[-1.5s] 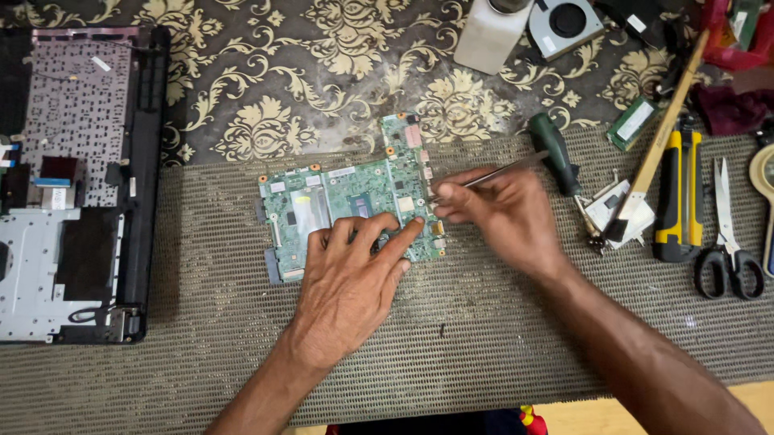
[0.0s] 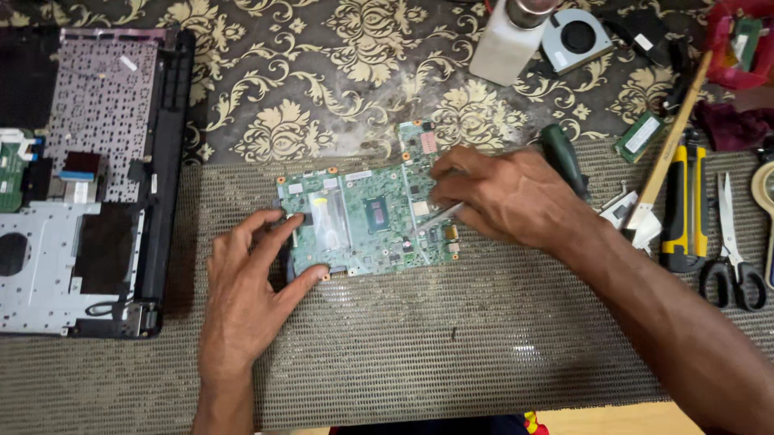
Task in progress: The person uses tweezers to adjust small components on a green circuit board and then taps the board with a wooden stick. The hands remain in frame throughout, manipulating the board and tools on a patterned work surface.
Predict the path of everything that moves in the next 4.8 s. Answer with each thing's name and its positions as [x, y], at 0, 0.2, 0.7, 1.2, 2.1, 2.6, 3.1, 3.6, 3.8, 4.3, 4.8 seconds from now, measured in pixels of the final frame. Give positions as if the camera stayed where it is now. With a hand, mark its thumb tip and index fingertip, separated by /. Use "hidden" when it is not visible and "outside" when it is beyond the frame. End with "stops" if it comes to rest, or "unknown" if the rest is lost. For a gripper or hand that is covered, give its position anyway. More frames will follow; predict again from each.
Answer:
metal tweezers: [460, 207] [453, 210] [462, 205] [462, 198] [492, 132] [485, 117] stops
right hand: [452, 203]/[435, 198] [460, 205]/[437, 203] [471, 192]/[425, 198] [462, 187]/[439, 188] [474, 158]/[485, 124] [444, 156]/[447, 160] [572, 114]/[581, 95] [449, 175]/[451, 158] [439, 172]/[443, 161] [442, 159]/[450, 164] [448, 161]/[445, 145]

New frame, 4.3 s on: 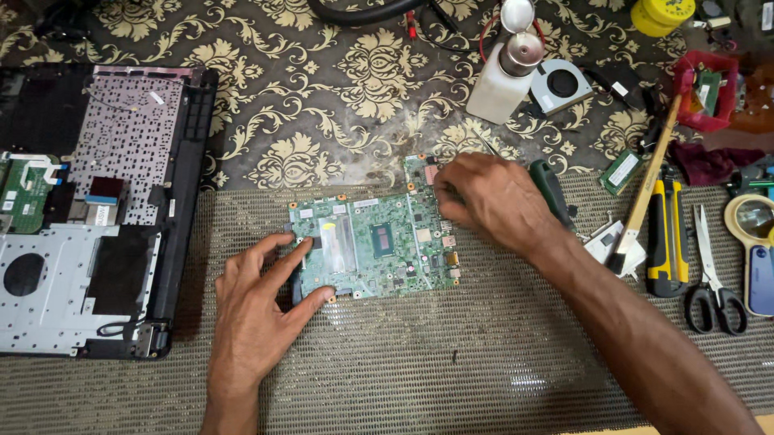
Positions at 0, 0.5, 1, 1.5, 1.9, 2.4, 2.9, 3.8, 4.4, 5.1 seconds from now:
long wooden-handled brush: [649, 179] [649, 179] [649, 179] [649, 179] [649, 179] [649, 179] [675, 172] outside [728, 130] [588, 190]
left hand: [331, 299]/[311, 244] [333, 298]/[311, 244] [330, 299]/[311, 244] [332, 297]/[312, 243] [320, 305]/[271, 229] [316, 307]/[282, 234] [316, 308]/[282, 237] [312, 304]/[279, 234] [317, 305]/[276, 224] [314, 309]/[289, 211]
right hand: [444, 190]/[451, 195] [450, 193]/[446, 178] [436, 181]/[446, 190] [578, 160]/[575, 145] [653, 215]/[712, 169] [663, 209]/[679, 177] [647, 212]/[689, 160] [540, 5]/[565, 27] [556, 152]/[562, 149] [454, 225]/[450, 228]

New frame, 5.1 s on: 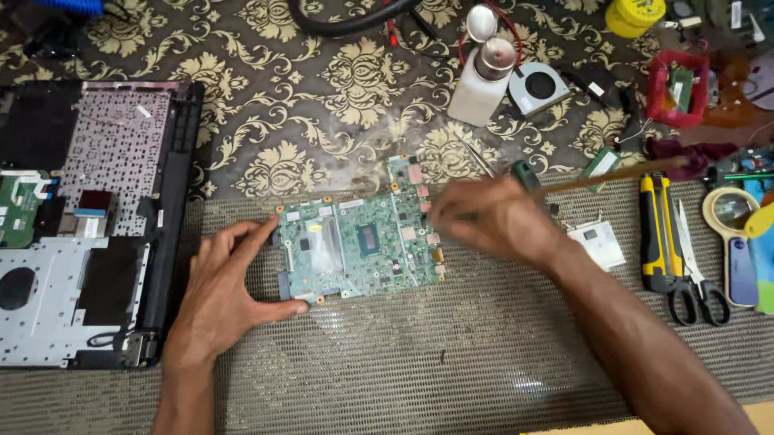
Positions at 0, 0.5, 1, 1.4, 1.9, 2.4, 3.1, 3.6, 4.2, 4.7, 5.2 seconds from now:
long wooden-handled brush: [566, 186] [575, 197] [560, 178] [554, 169] [566, 312] [578, 236] [503, 257] [527, 180] [566, 121] [521, 129] [519, 170]
right hand: [437, 224]/[434, 227] [432, 220]/[429, 216] [451, 211]/[447, 208] [438, 241]/[442, 245] [460, 240]/[439, 252] [429, 226]/[426, 224] [423, 235]/[419, 250] [425, 215]/[426, 223] [442, 202]/[437, 202] [439, 188]/[438, 191] [416, 198]/[414, 202]

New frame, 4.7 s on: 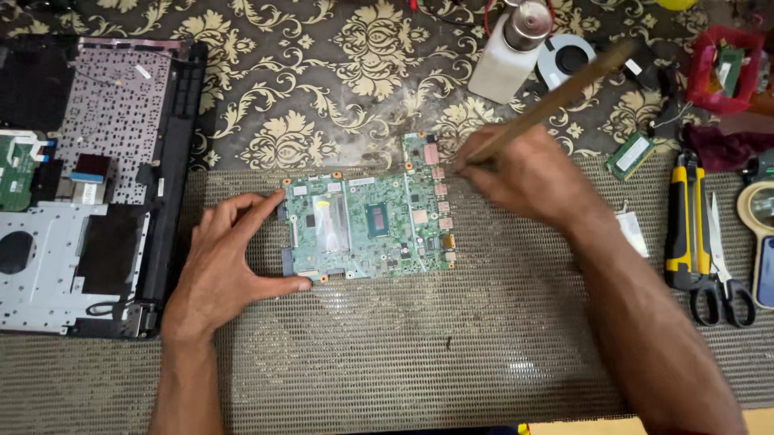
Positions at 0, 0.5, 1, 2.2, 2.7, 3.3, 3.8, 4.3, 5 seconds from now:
long wooden-handled brush: [547, 109] [542, 152] [566, 89] [502, 85] [540, 239] [611, 155] [501, 248] [490, 255] [555, 268]
right hand: [455, 170]/[454, 173] [430, 180]/[428, 184] [435, 174]/[430, 171] [425, 156]/[420, 158] [445, 169]/[428, 169] [471, 169]/[463, 161] [454, 173]/[428, 158] [439, 175]/[425, 164] [456, 214]/[445, 193]

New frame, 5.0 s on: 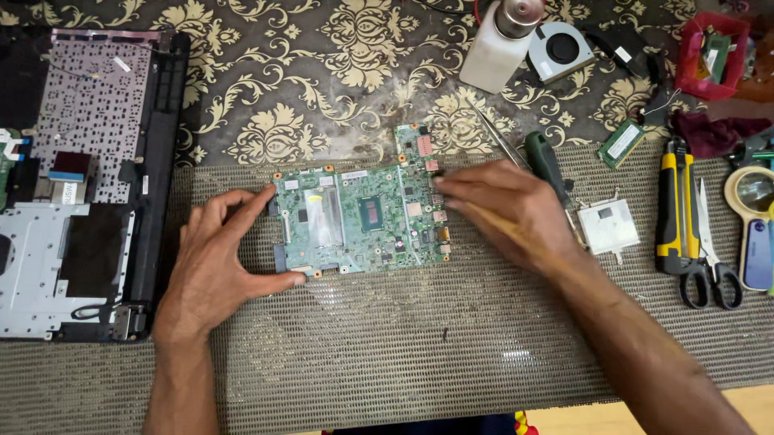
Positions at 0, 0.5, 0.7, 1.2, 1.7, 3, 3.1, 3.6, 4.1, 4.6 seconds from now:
long wooden-handled brush: [550, 260] [523, 281] [536, 287] [517, 246] [500, 220] [573, 104] [571, 107] [588, 122] [598, 138] [610, 179]
right hand: [450, 207]/[439, 187] [458, 201]/[432, 185] [459, 195]/[434, 180] [487, 169]/[420, 152] [435, 165]/[426, 153] [435, 176]/[435, 175] [449, 176]/[446, 176] [442, 201]/[441, 198] [435, 193]/[434, 188] [465, 206]/[464, 202]

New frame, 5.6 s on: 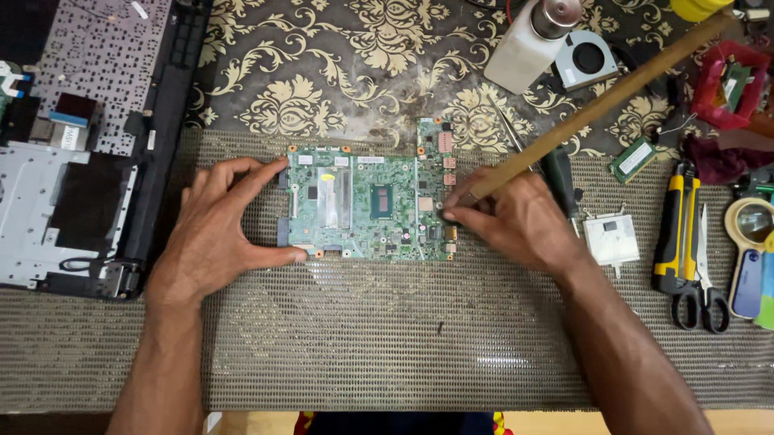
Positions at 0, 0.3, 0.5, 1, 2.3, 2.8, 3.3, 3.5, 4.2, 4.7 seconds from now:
long wooden-handled brush: [589, 114] [593, 118] [589, 168] [577, 295] [563, 296] [618, 188] [575, 249] [544, 217] [568, 183] [615, 199]
right hand: [449, 213]/[448, 205] [464, 206]/[460, 200] [485, 196]/[482, 180] [462, 208]/[450, 201] [439, 252]/[429, 249] [464, 234]/[458, 227] [444, 235]/[436, 242] [439, 245]/[429, 240] [450, 223]/[445, 225] [459, 238]/[453, 230]

